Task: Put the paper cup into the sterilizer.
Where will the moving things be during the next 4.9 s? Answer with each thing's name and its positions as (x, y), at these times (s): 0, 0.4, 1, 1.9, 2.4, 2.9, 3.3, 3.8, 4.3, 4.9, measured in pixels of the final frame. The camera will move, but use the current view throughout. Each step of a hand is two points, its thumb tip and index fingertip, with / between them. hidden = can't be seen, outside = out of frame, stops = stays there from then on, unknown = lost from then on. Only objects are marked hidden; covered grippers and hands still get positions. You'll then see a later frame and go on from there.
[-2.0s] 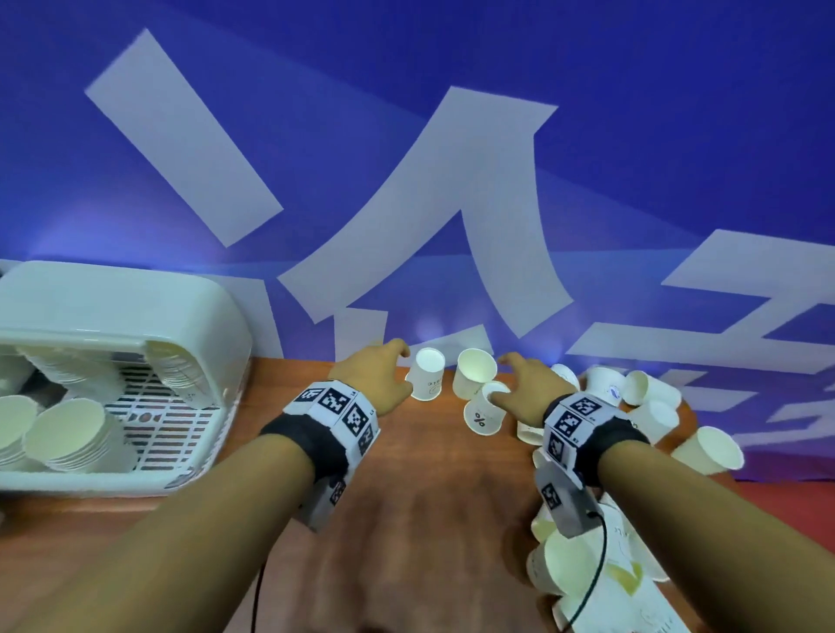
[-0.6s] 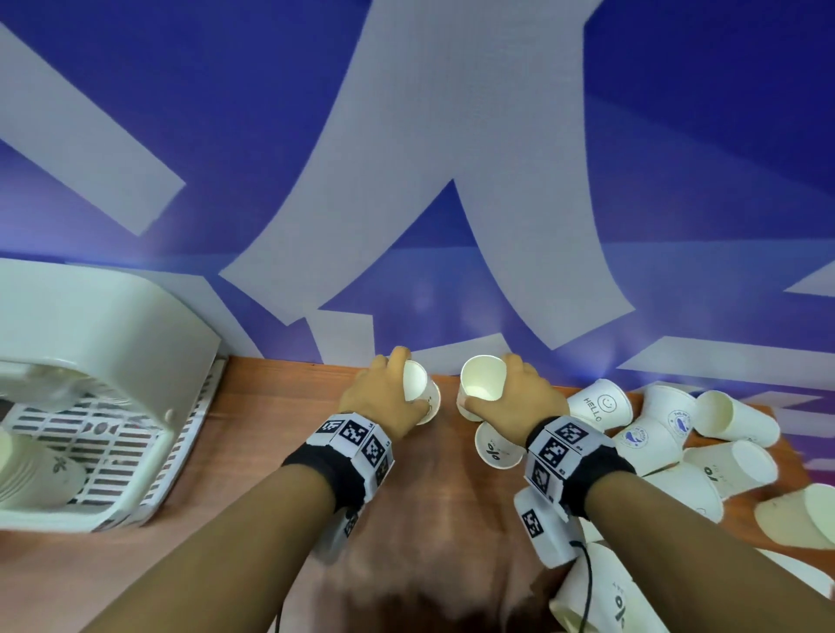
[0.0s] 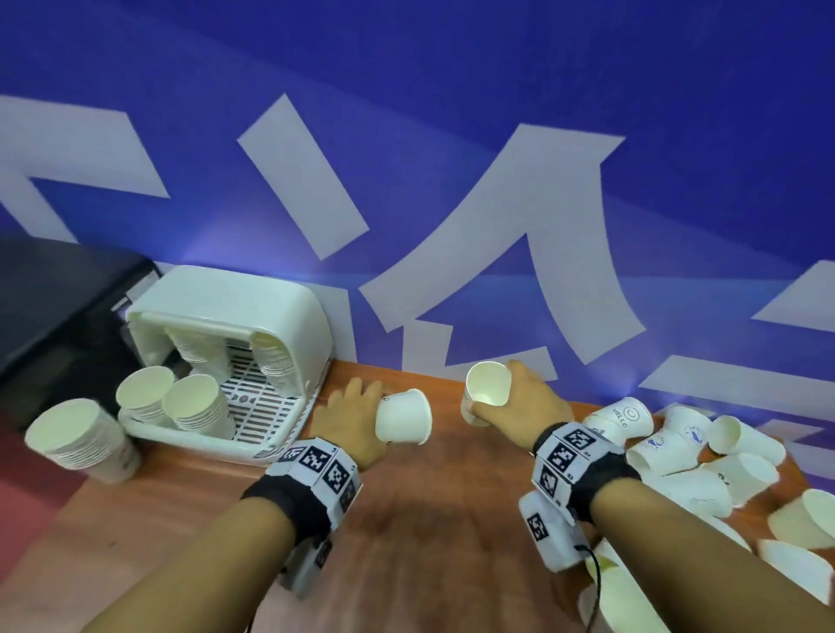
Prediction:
white paper cup: (403, 416) (320, 411) (222, 396) (119, 351) (145, 364) (156, 370) (147, 386) stops
white paper cup: (485, 390) (422, 399) (327, 414) (195, 365) (194, 366) (204, 385) (194, 394) stops
left hand: (384, 440)/(384, 394) (288, 440)/(309, 384) (188, 451)/(209, 373) (87, 382)/(105, 325) (103, 396)/(119, 340) (114, 396)/(127, 339) (115, 382)/(136, 340) (157, 394)/(174, 374) (389, 527)/(394, 505) (494, 506)/(494, 480)
right hand: (468, 405)/(500, 371) (383, 416)/(432, 383) (282, 432)/(333, 396) (121, 377)/(187, 345) (128, 376)/(181, 349) (134, 395)/(198, 353) (147, 385)/(201, 353) (206, 419)/(239, 402) (461, 537)/(481, 512) (556, 503)/(567, 480)

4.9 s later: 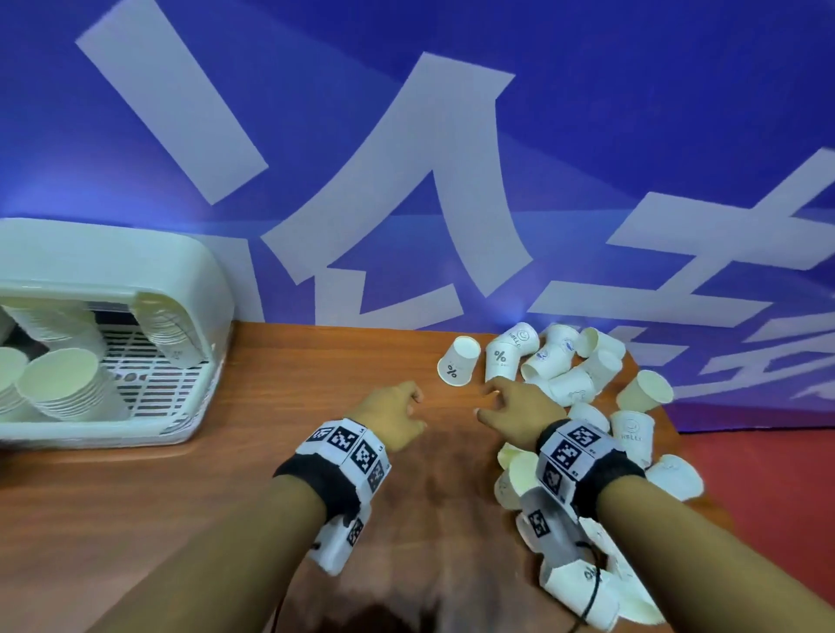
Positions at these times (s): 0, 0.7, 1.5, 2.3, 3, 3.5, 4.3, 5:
white paper cup with percent sign: (458, 360) (458, 360) (464, 354) (417, 351) (288, 404) (162, 397) outside outside
white paper cup with percent sign: (501, 362) (501, 362) (494, 365) (494, 354) (370, 378) (312, 391) (87, 352) (56, 354)
left hand: (425, 422)/(422, 402) (476, 353)/(462, 320) (479, 356)/(455, 339) (430, 375)/(400, 310) (307, 435)/(275, 364) (167, 430)/(148, 353) outside outside
right hand: (475, 408)/(482, 390) (526, 353)/(531, 332) (494, 355)/(509, 342) (491, 352)/(502, 305) (342, 412)/(383, 358) (296, 416)/(321, 347) (33, 383)/(86, 303) (3, 374)/(47, 297)

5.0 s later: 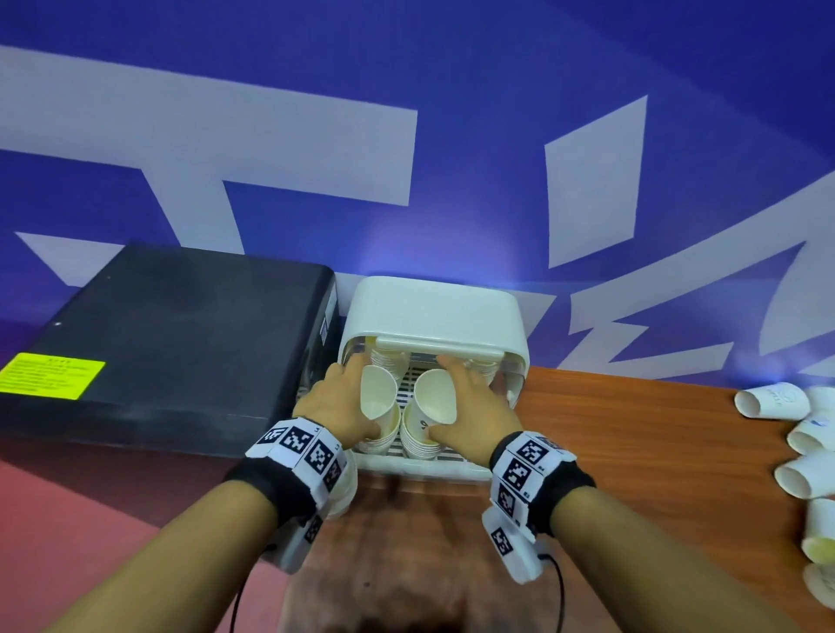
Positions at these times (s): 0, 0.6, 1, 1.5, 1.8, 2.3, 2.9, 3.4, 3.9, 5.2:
white paper cup with percent sign: (377, 394) (372, 413) stops
white paper cup: outside outside outside outside outside outside outside outside (812, 522) (640, 459)
white paper cup with percent sign: (827, 533) (827, 533) (827, 533) (827, 533) (827, 533) (827, 533) outside (815, 527) (823, 506) (706, 482)
left hand: (380, 436)/(367, 371) (387, 417)/(371, 364) (458, 442)/(460, 422) (701, 512)/(701, 494) (787, 554)/(782, 535) outside/(823, 520) outside outside outside/(830, 497) (694, 488)/(654, 417)
right hand: (428, 425)/(440, 354) (446, 440)/(453, 373) (517, 483)/(517, 444) (756, 548)/(744, 524) (832, 561)/(817, 541) outside outside/(833, 499) outside/(799, 509) outside/(824, 489) (740, 522)/(714, 446)

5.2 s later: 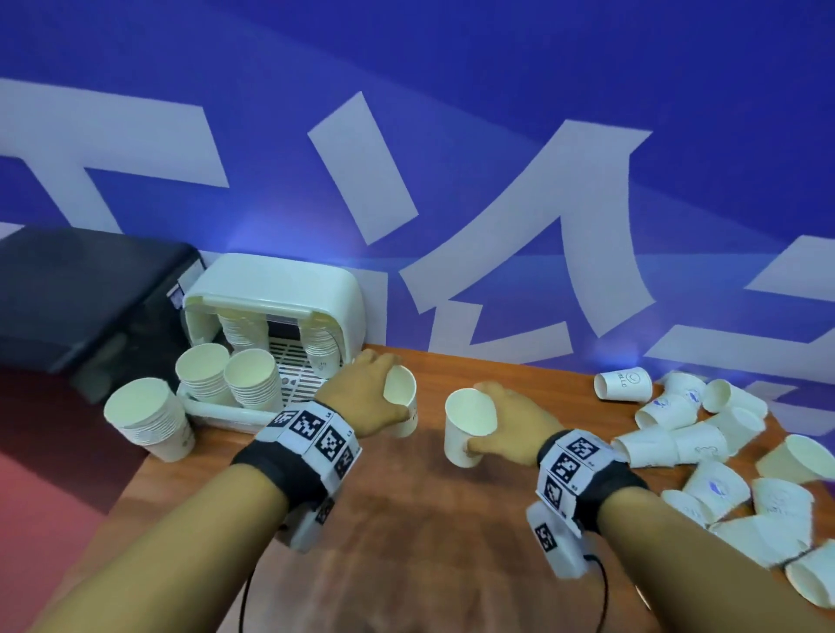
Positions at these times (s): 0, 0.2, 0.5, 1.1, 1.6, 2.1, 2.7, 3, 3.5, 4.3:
white paper cup: (401, 398) (358, 375) (230, 351) (197, 339) (203, 361) stops
white paper cup with percent sign: (468, 424) (424, 386) (290, 373) (249, 349) (249, 369) stops
white paper cup with blue logo: (663, 587) (663, 587) (663, 587) (663, 587) (663, 587) (663, 587) (663, 587) (663, 587) (663, 587) (679, 580)
left hand: (410, 409)/(402, 357) (361, 389)/(364, 338) (220, 364)/(235, 316) (184, 349)/(194, 304) (191, 355)/(206, 316) (226, 373)/(241, 355) (521, 499)/(518, 473) (566, 511)/(561, 486) (650, 534)/(627, 503) (723, 604)/(682, 546)
right hand: (464, 447)/(472, 390) (409, 405)/(433, 361) (259, 385)/(298, 346) (219, 364)/(250, 315) (231, 377)/(268, 326) (272, 401)/(290, 376) (550, 516)/(553, 499) (642, 554)/(637, 528) (738, 574)/(720, 537) (736, 594)/(718, 525)

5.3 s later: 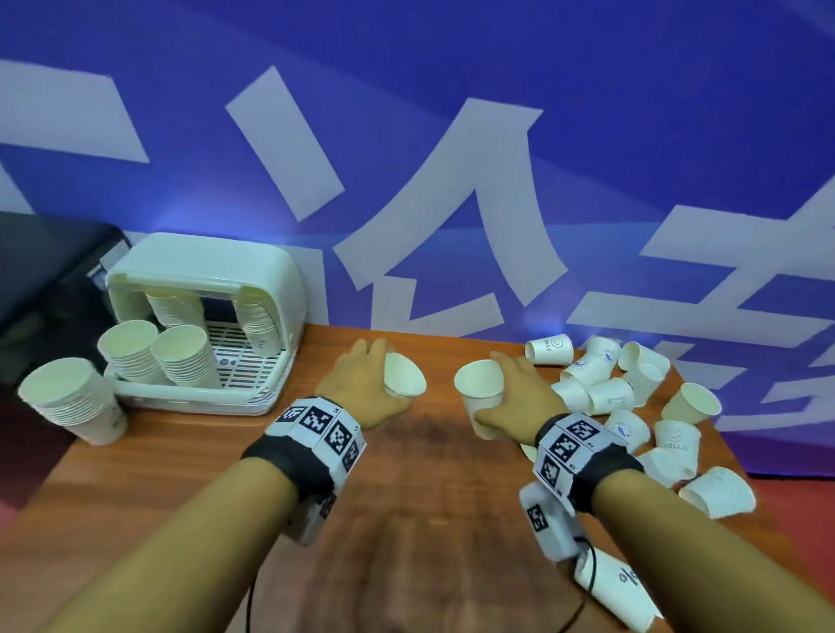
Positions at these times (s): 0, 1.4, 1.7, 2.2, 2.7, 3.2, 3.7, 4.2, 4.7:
white paper cup with blue logo: (402, 376) (140, 317) (147, 321) (146, 338) stops
white paper cup with HELLO smiley: (481, 394) (193, 316) (186, 325) (178, 343) stops
left hand: (411, 403)/(392, 350) (100, 322)/(100, 272) (109, 323)/(107, 282) (101, 336)/(107, 284) (154, 337)/(168, 324) (384, 463)/(384, 444) (512, 515)/(512, 488) (606, 556)/(597, 526) (647, 609)/(636, 549)
right hand: (474, 410)/(492, 352) (154, 331)/(183, 276) (148, 335)/(175, 283) (150, 348)/(183, 290) (227, 367)/(247, 342) (454, 475)/(461, 456) (647, 537)/(637, 506) (694, 560)/(663, 531) (687, 605)/(635, 548)

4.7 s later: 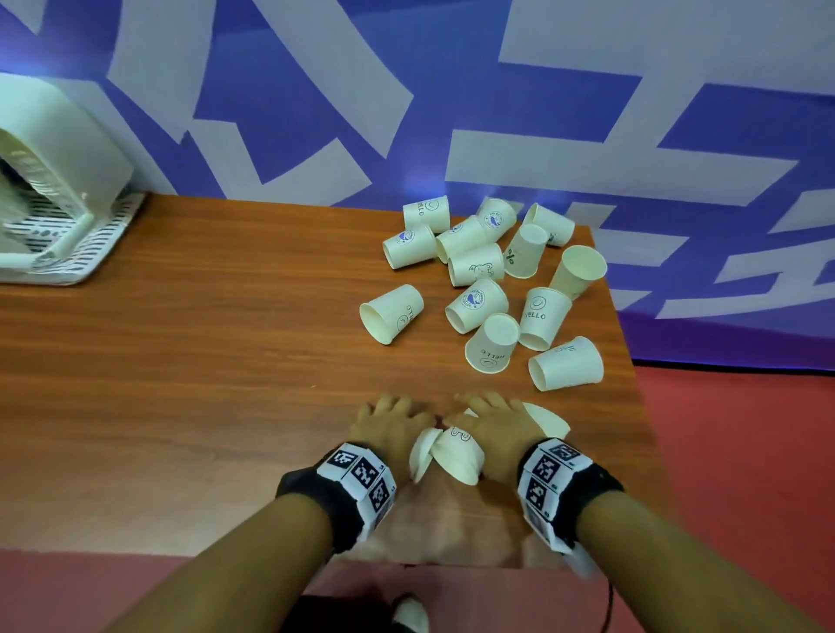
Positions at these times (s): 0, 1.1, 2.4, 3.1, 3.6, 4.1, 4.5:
white paper cup with percent sign: (424, 453) (30, 227) outside outside outside stops
white paper cup with animal drawing: (458, 453) (123, 237) outside outside outside stops
left hand: (419, 468)/(436, 414) (19, 262)/(7, 177) outside outside outside outside (117, 262)/(140, 225)
right hand: (474, 467)/(440, 414) (94, 280)/(128, 196) outside outside outside outside (193, 298)/(223, 270)

